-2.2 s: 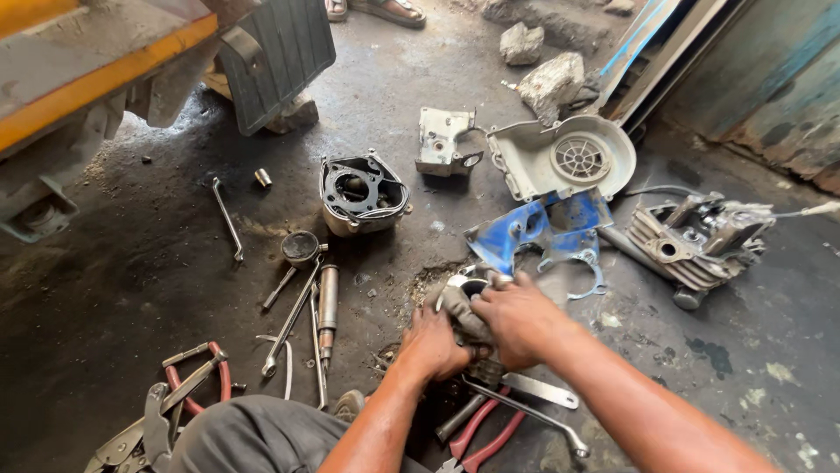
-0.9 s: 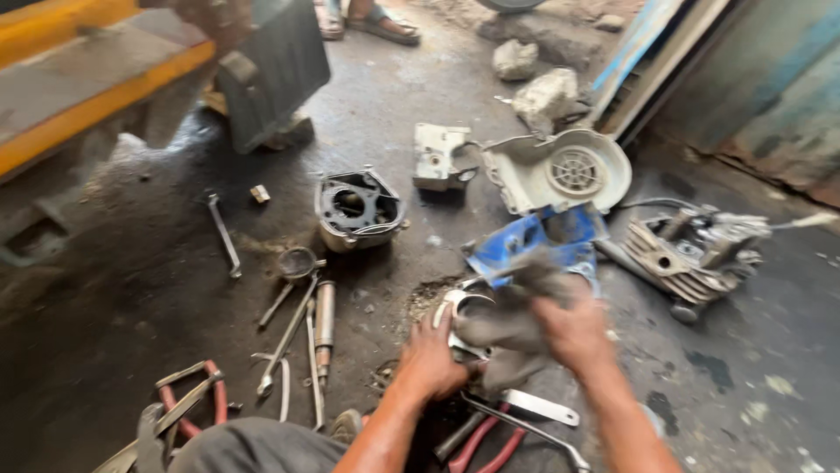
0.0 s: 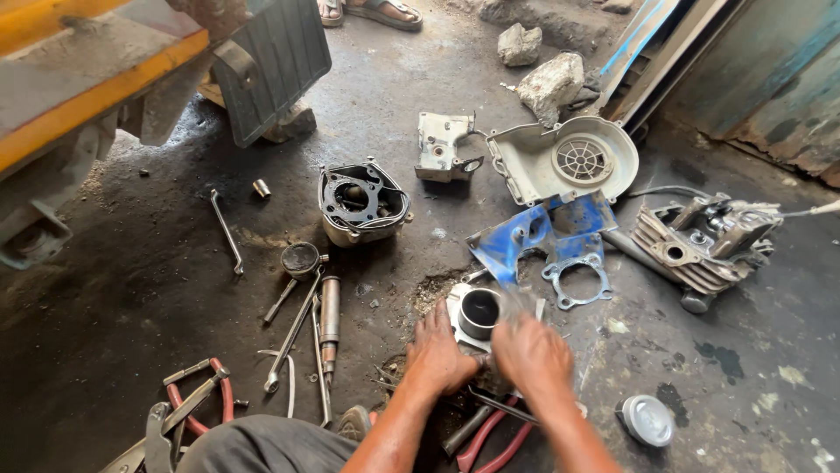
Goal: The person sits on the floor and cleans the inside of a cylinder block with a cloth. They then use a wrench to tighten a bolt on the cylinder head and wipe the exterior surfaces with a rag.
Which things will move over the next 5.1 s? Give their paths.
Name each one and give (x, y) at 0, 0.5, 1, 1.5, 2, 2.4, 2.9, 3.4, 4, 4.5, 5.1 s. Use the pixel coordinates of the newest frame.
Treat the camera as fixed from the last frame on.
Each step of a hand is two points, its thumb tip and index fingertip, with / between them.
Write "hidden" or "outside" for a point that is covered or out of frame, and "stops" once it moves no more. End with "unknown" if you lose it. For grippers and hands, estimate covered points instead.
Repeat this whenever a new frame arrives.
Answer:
grey cloth rag: (517, 310) (474, 302) (521, 280) (535, 417) (492, 446) (491, 443) stops
finned cylinder block: (480, 326) (484, 341) (493, 338) (485, 333) (491, 327) (490, 344) (490, 331) (495, 334) (493, 332) (490, 342) (488, 343)
silver piston: (646, 420) (646, 420) (646, 420) (646, 420) (646, 420) (646, 420) (646, 420) (639, 420) (538, 286) (482, 301) (481, 301)
left hand: (485, 360)/(432, 296) (485, 364)/(447, 310) (499, 370)/(437, 301) (494, 367)/(432, 299) (494, 366)/(434, 296) (494, 365)/(435, 299) (491, 362)/(433, 298) (497, 369)/(439, 295) (498, 357)/(443, 288) (497, 358)/(446, 295) (497, 357)/(451, 295)
right hand: (509, 318)/(518, 329) (457, 336)/(444, 302) (529, 309)/(523, 297) (525, 346)/(513, 334) (491, 391)/(497, 404) (453, 290)/(455, 289) (478, 414)/(479, 412) (630, 438)/(643, 375) (567, 289)/(555, 270) (476, 328)/(491, 301) (475, 318)/(478, 286)

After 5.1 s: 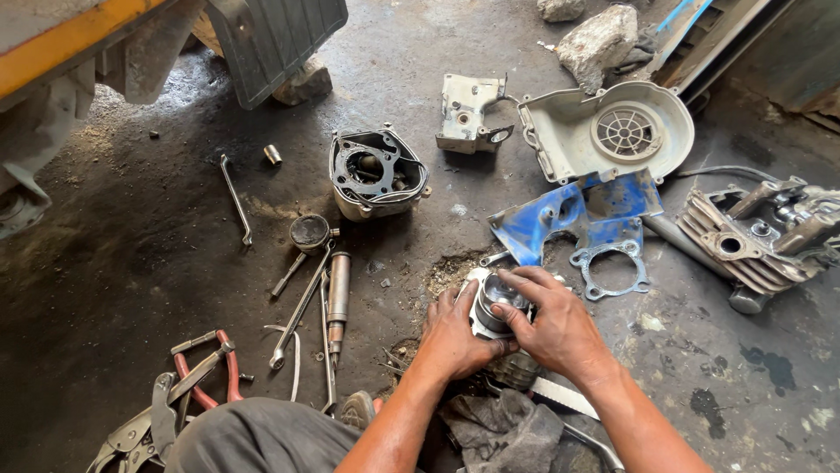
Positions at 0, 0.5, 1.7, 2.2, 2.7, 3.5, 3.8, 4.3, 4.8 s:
silver piston: (503, 297) (499, 295) (496, 305) (490, 296) (486, 295) (505, 304) (503, 305) (505, 298) (504, 297)
left hand: (516, 351)/(470, 279) (508, 349)/(474, 278) (509, 347)/(482, 280) (512, 346)/(469, 291) (509, 346)/(474, 284) (503, 338)/(482, 283) (492, 286)/(476, 282) (488, 280)/(487, 274) (477, 264)/(478, 273)
right hand: (495, 310)/(500, 274) (496, 312)/(494, 268) (512, 289)/(511, 264) (465, 297)/(500, 262) (471, 288)/(500, 273) (514, 265)/(521, 280) (519, 285)/(516, 296) stops

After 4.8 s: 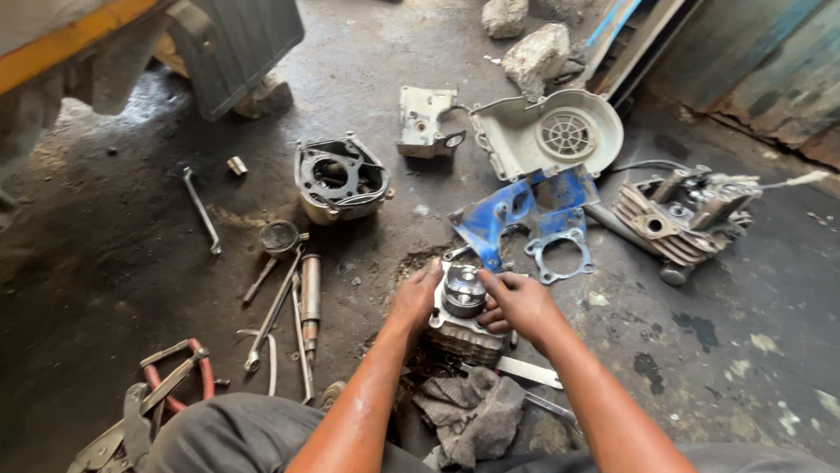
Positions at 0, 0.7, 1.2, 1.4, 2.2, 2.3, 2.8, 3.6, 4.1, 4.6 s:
grey cloth rag: (471, 415) (471, 415) (471, 415) (471, 415) (504, 359) (533, 339) (515, 342) (460, 402) stops
finned cylinder block: (467, 326) (454, 320) (447, 296) (435, 296) stops
silver piston: (463, 286) (467, 288) (488, 273) (469, 263) stops
thin metal pick: (537, 317) (537, 317) (537, 317) (537, 317) hidden hidden hidden (479, 287) (482, 291) hidden
left hand: (439, 261)/(441, 271) (421, 278)/(428, 289) (441, 269)/(447, 268) (421, 269)/(414, 269) (428, 270)/(410, 271) (426, 268)/(413, 272) (422, 267)/(417, 268) (417, 266)/(411, 270) (424, 268)/(411, 274) (424, 267)/(407, 277)
right hand: (480, 277)/(482, 289) (447, 321)/(477, 277) (466, 308)/(491, 248) (482, 385)/(517, 374) (501, 346)/(493, 307) (546, 340)/(542, 312) (525, 323)/(528, 308) (489, 297)/(490, 295) (485, 291)/(482, 280) (493, 323)/(515, 317)

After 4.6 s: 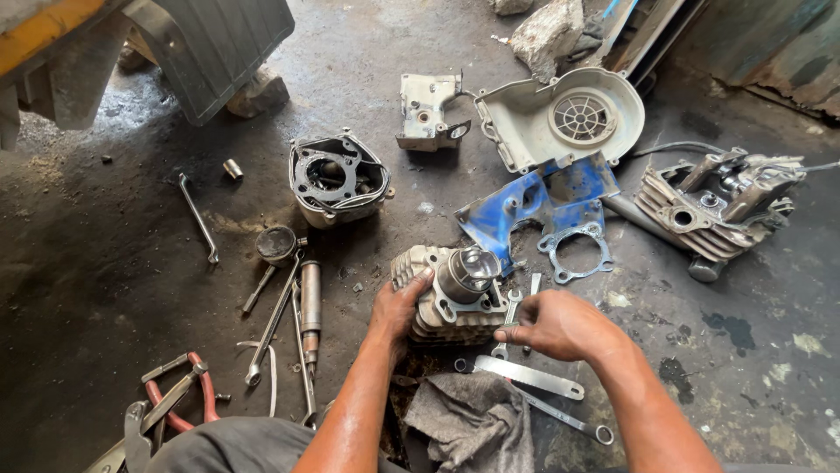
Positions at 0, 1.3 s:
right hand: (504, 333)/(530, 324) (482, 309)/(490, 305)

